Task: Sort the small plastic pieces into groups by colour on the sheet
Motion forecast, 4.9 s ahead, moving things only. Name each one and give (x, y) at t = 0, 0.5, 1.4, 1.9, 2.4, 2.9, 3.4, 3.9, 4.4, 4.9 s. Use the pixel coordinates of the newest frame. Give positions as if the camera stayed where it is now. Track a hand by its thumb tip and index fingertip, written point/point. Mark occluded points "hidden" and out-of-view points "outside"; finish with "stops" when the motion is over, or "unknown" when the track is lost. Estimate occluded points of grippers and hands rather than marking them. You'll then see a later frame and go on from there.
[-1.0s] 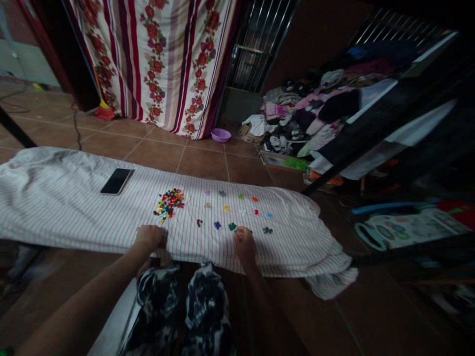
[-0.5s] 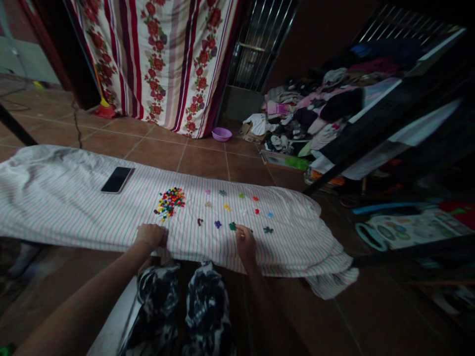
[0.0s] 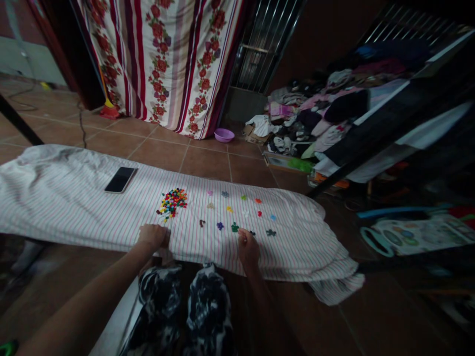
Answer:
dark green plastic bead: hidden hidden (174, 206) (204, 211) (242, 229) (244, 238) (239, 228) stops
left hand: (160, 234)/(160, 237) (160, 234)/(161, 237) (161, 234)/(160, 237) (159, 234)/(161, 238) (160, 237)/(161, 238) (166, 243)/(163, 240) (161, 236)/(160, 238) (165, 240)/(162, 239) stops
right hand: (242, 235)/(239, 231) (198, 221)/(192, 219) (177, 208)/(173, 206) (205, 214)/(201, 210) (242, 232)/(238, 228) (244, 241)/(240, 235) (241, 229)/(237, 225) (238, 227)/(234, 224) stops

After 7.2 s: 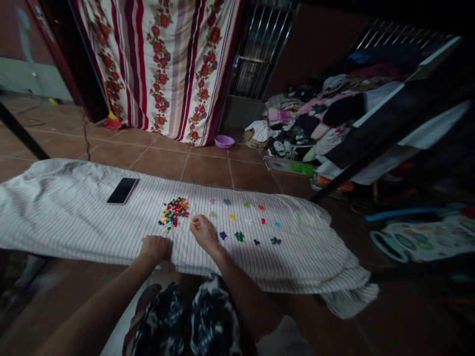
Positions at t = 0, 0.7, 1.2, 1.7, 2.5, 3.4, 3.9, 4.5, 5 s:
yellow plastic bead: (192, 222) (236, 214) (234, 214) (233, 214) (231, 214) (231, 214) hidden hidden hidden
white plastic bead: hidden hidden hidden hidden hidden hidden (172, 222) (214, 214) (252, 221)
right hand: (194, 223)/(192, 221) (239, 215)/(235, 214) (238, 216)/(232, 213) (237, 217)/(231, 213) (235, 211)/(230, 208) (174, 225)/(169, 224) (171, 225)/(170, 224) (216, 218)/(214, 216) (258, 224)/(253, 223)

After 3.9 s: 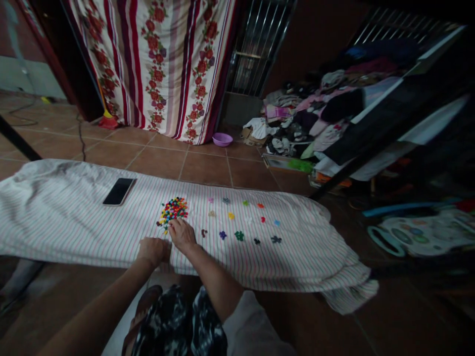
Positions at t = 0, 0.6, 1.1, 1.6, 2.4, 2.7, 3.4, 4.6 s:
white plastic bead: (170, 224) (213, 215) (252, 220) (251, 221) (249, 221) (249, 221) hidden hidden
yellow plastic bead: hidden hidden hidden hidden (165, 233) (165, 233) (172, 229) (233, 216)
right hand: (169, 227)/(168, 226) (214, 219)/(212, 217) (257, 224)/(252, 223) (255, 224)/(250, 220) (178, 233)/(171, 233) (165, 235)/(166, 232) (172, 235)/(170, 233) (236, 217)/(232, 215)

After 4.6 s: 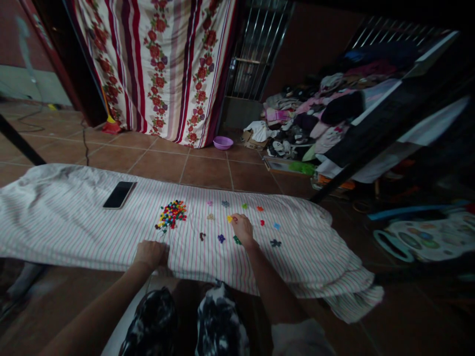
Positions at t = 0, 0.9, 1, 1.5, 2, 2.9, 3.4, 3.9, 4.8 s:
beige plastic bead: hidden hidden hidden (177, 222) (183, 222) (211, 215) stops
right hand: (235, 220)/(231, 218) (205, 223)/(200, 221) (193, 227)/(188, 225) (177, 228)/(174, 226) (182, 224)/(180, 223) (216, 217)/(211, 215) (217, 217)/(212, 214) (218, 218)/(212, 214) (186, 220)/(182, 219)

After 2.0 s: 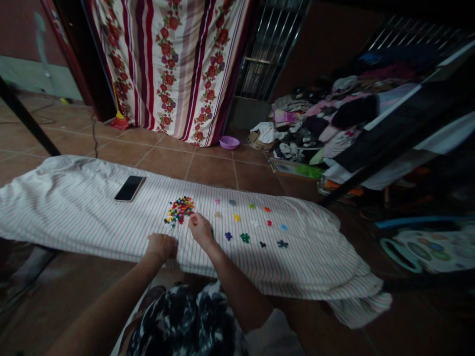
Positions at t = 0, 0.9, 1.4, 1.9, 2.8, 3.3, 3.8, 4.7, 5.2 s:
beige plastic bead: (191, 218) (218, 213) (220, 213) (218, 214) (218, 214) hidden hidden hidden hidden
red plastic bead: hidden hidden hidden hidden (190, 214) (191, 213) (224, 205) (271, 222) (270, 222)
right hand: (190, 220)/(188, 219) (223, 215)/(218, 213) (224, 216)/(219, 212) (225, 216)/(219, 212) (193, 217)/(189, 216) (192, 217)/(190, 217) (226, 208)/(222, 206) (276, 222)/(270, 219) (273, 225)/(267, 220)

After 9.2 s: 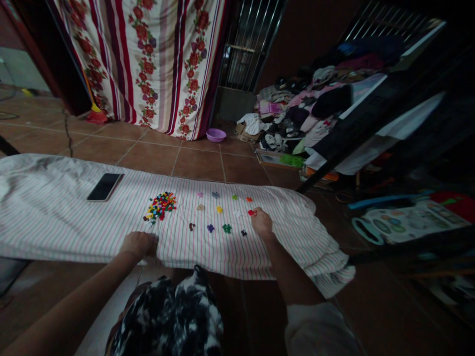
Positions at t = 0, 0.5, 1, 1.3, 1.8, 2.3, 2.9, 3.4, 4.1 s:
dark plastic bead: hidden hidden hidden hidden hidden hidden (157, 215) (159, 213) (239, 213)

